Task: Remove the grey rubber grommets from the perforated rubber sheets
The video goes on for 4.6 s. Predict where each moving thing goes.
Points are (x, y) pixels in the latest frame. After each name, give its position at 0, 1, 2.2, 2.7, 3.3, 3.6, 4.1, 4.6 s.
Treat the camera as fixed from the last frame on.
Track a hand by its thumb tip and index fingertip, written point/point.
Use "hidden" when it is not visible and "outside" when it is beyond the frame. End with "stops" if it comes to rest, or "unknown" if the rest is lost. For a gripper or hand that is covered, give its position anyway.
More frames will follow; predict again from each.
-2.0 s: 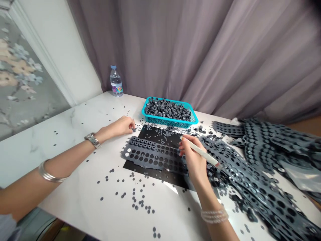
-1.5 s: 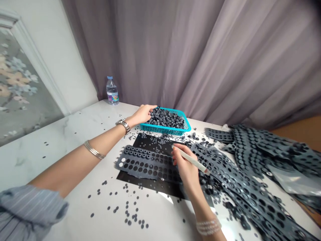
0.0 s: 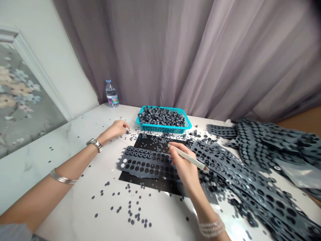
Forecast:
white pen-like tool: (188, 157) (185, 158) (181, 160) (172, 146) (166, 146) (169, 148) (184, 146) (180, 144)
small grey rubber grommet: (127, 132) (140, 122) (153, 115) hidden hidden hidden hidden hidden
handful of grey rubber grommets: hidden hidden hidden hidden (153, 153) (140, 136) (146, 143) (145, 144)
left hand: (125, 132)/(129, 130) (141, 124)/(142, 119) (152, 117)/(155, 113) (149, 156)/(155, 155) (149, 155)/(151, 160) (141, 140)/(141, 140) (144, 142)/(143, 142) (141, 144)/(143, 141)
right hand: (171, 145)/(169, 145) (171, 145)/(167, 144) (169, 147)/(164, 146) (160, 147)/(158, 154) (156, 150)/(155, 158) (156, 149)/(154, 157) (168, 142)/(165, 147) (166, 142)/(163, 146)

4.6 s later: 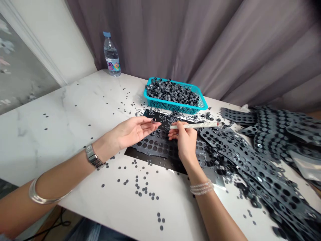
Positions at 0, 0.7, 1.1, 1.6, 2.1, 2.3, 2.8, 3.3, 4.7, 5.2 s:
white pen-like tool: (195, 125) (183, 124) (180, 122) (192, 126) (180, 122) (179, 122) (178, 121) (191, 125) (175, 121) (191, 125)
handful of grey rubber grommets: (154, 120) (160, 129) (158, 118) (150, 120) (152, 125) (152, 126) (153, 119) (148, 121) hidden (142, 121)
left hand: (149, 121)/(151, 118) (160, 130)/(163, 130) (157, 118)/(158, 120) (150, 117)/(152, 115) (155, 118)/(155, 122) (156, 127)/(157, 126) (153, 118)/(153, 120) (151, 118)/(151, 116) (152, 123)/(152, 125) (147, 117)/(146, 115)
right hand: (178, 121)/(173, 125) (168, 124)/(164, 131) (166, 124)/(163, 130) (176, 121)/(170, 127) (166, 122)/(161, 128) (164, 123)/(160, 128) (163, 123)/(159, 128) (174, 121)/(168, 125) (161, 125)/(157, 131) (173, 122)/(168, 126)

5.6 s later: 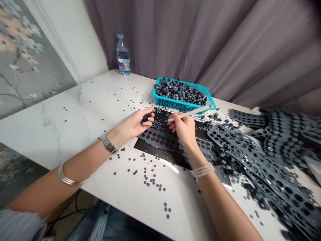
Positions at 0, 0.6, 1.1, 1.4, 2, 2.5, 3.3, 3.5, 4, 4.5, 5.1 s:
white pen-like tool: (190, 113) (182, 116) (185, 116) (192, 120) (188, 120) (181, 119) (179, 118) (187, 119) (175, 124) (203, 125) (176, 117)
handful of grey rubber grommets: (146, 118) (158, 123) (141, 115) (149, 118) (149, 119) (147, 119) (142, 119) (146, 120) (152, 124) (144, 122) (150, 124)
left hand: (154, 111)/(153, 111) (159, 124)/(161, 123) (153, 108)/(151, 110) (155, 113)/(155, 111) (153, 110)/(155, 111) (157, 122)/(160, 123) (153, 111)/(149, 112) (152, 112)/(151, 112) (159, 115)/(158, 119) (153, 114)/(158, 114) (152, 126)/(155, 124)
right hand: (174, 114)/(169, 119) (168, 118)/(164, 124) (170, 117)/(165, 121) (177, 116)/(172, 120) (173, 116)/(168, 122) (166, 120)/(162, 126) (165, 120)/(161, 126) (172, 117)/(166, 122) (167, 116)/(163, 116) (207, 123)/(210, 120) (163, 115)/(158, 124)

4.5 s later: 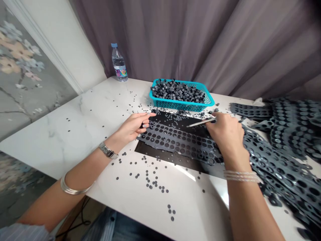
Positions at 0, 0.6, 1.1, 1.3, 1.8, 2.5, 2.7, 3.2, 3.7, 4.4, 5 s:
white pen-like tool: (203, 122) (174, 117) (173, 118) (171, 115) (181, 116) (176, 115) (175, 115) (176, 115) (183, 116) (181, 109) (175, 119)
handful of grey rubber grommets: (143, 125) (150, 126) (152, 125) (152, 125) (138, 120) (150, 122) (154, 123) (139, 118) (142, 118) stops
left hand: (152, 116)/(156, 116) (151, 128)/(155, 125) (152, 128)/(154, 127) (152, 124)/(154, 127) (146, 113)/(145, 112) (152, 118)/(156, 120) (155, 123)/(157, 124) (147, 110)/(145, 112) (146, 112)/(147, 109) stops
right hand: (207, 120)/(211, 116) (160, 116)/(157, 126) (161, 118)/(158, 127) (160, 118)/(157, 127) (168, 112)/(164, 121) (163, 116)/(160, 122) (162, 117)/(159, 122) (162, 116)/(159, 122) (169, 113)/(164, 119) (165, 106)/(161, 111) (159, 107)/(151, 112)

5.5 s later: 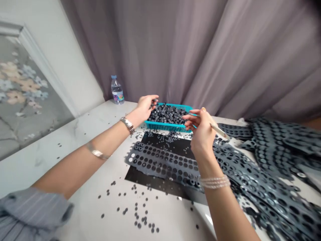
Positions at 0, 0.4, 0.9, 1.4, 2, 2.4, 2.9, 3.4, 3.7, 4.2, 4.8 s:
white pen-like tool: (214, 126) (235, 122) (209, 119) (167, 135) (161, 136) (160, 135) (168, 134) (167, 136) (166, 135) (163, 136) (163, 135)
small grey rubber grommet: hidden hidden hidden hidden (146, 145) (131, 126) (135, 129) hidden hidden hidden (149, 114)
left hand: (158, 97)/(158, 98) (177, 102)/(179, 99) (156, 116)/(160, 114) (144, 146)/(149, 142) (142, 145)/(145, 148) (134, 129)/(135, 127) (132, 130)/(133, 127) unknown
right hand: (204, 106)/(193, 111) (221, 105)/(211, 107) (205, 105)/(193, 106) (154, 134)/(152, 138) (149, 137)/(148, 144) (150, 136)/(148, 142) (156, 133)/(153, 138) (156, 134)/(153, 139) stops

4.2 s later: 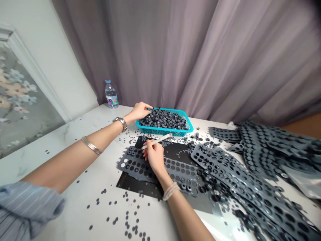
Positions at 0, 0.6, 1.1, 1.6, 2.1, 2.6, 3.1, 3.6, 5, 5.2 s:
left hand: (150, 113)/(154, 111) (142, 109)/(150, 112) (143, 126)/(151, 112) (151, 118)/(155, 104) (142, 114)/(144, 101) (128, 126)/(130, 126) (162, 109)/(166, 105) (141, 143)/(145, 143) (126, 138)/(125, 137) (128, 140)/(128, 138)
right hand: (149, 139)/(145, 145) (148, 140)/(144, 145) (148, 139)/(144, 145) (148, 140)/(144, 145) (148, 140)/(145, 145) (148, 140)/(144, 146) (148, 140)/(143, 146) (149, 139)/(145, 145) (144, 143)/(142, 151) (147, 146)/(145, 153)

